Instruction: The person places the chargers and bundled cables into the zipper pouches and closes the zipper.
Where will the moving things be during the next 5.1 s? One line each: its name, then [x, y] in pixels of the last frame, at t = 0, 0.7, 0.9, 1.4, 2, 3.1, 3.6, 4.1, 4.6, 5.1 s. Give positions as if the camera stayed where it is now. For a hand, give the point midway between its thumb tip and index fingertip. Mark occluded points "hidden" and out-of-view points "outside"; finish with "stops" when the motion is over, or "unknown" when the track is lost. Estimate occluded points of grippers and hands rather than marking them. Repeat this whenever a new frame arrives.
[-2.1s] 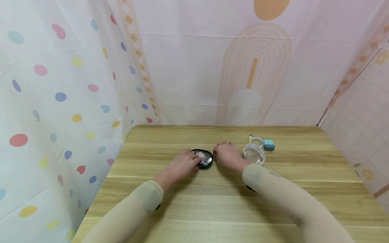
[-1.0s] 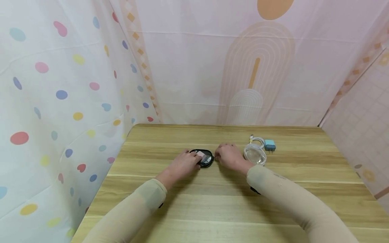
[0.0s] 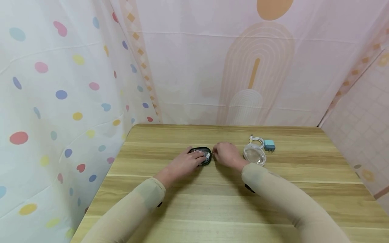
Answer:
left hand: [194, 162] [191, 158] [191, 159] [190, 159] [193, 161] [192, 160] [187, 152] stops
right hand: [205, 154] [202, 155] [201, 157] [203, 158] [205, 155] [203, 161] [205, 161] [206, 163] stops

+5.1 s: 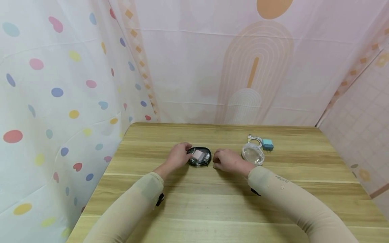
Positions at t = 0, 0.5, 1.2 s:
black zipper pouch with pink charger: [199, 157] [199, 156] [192, 148]
left hand: [183, 150] [183, 150] [175, 140]

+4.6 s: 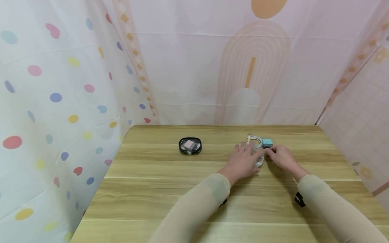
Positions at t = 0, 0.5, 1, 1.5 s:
white transparent zipper pouch: [255, 156] [249, 156] [237, 160] [211, 165]
left hand: [252, 158] [247, 162] [234, 167] [204, 174]

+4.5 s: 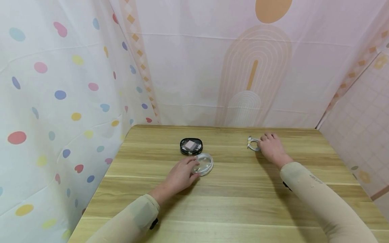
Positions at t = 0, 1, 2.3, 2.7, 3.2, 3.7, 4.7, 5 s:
coiled white cable: [255, 144] [254, 143] [247, 145] [247, 145] [243, 149] [228, 157] [209, 167] [208, 168]
right hand: [252, 147] [248, 148] [240, 148] [240, 148] [236, 150] [222, 158] [204, 167] [202, 168]

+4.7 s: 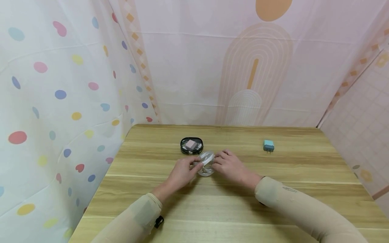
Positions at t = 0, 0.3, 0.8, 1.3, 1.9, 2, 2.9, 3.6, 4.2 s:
left hand: [194, 162] [195, 163] [195, 164] [196, 164] [197, 165] [198, 166] [204, 170] stops
right hand: [204, 166] [203, 167] [204, 169] [203, 174] [208, 171] [208, 171] [217, 160] [205, 152] [224, 142]

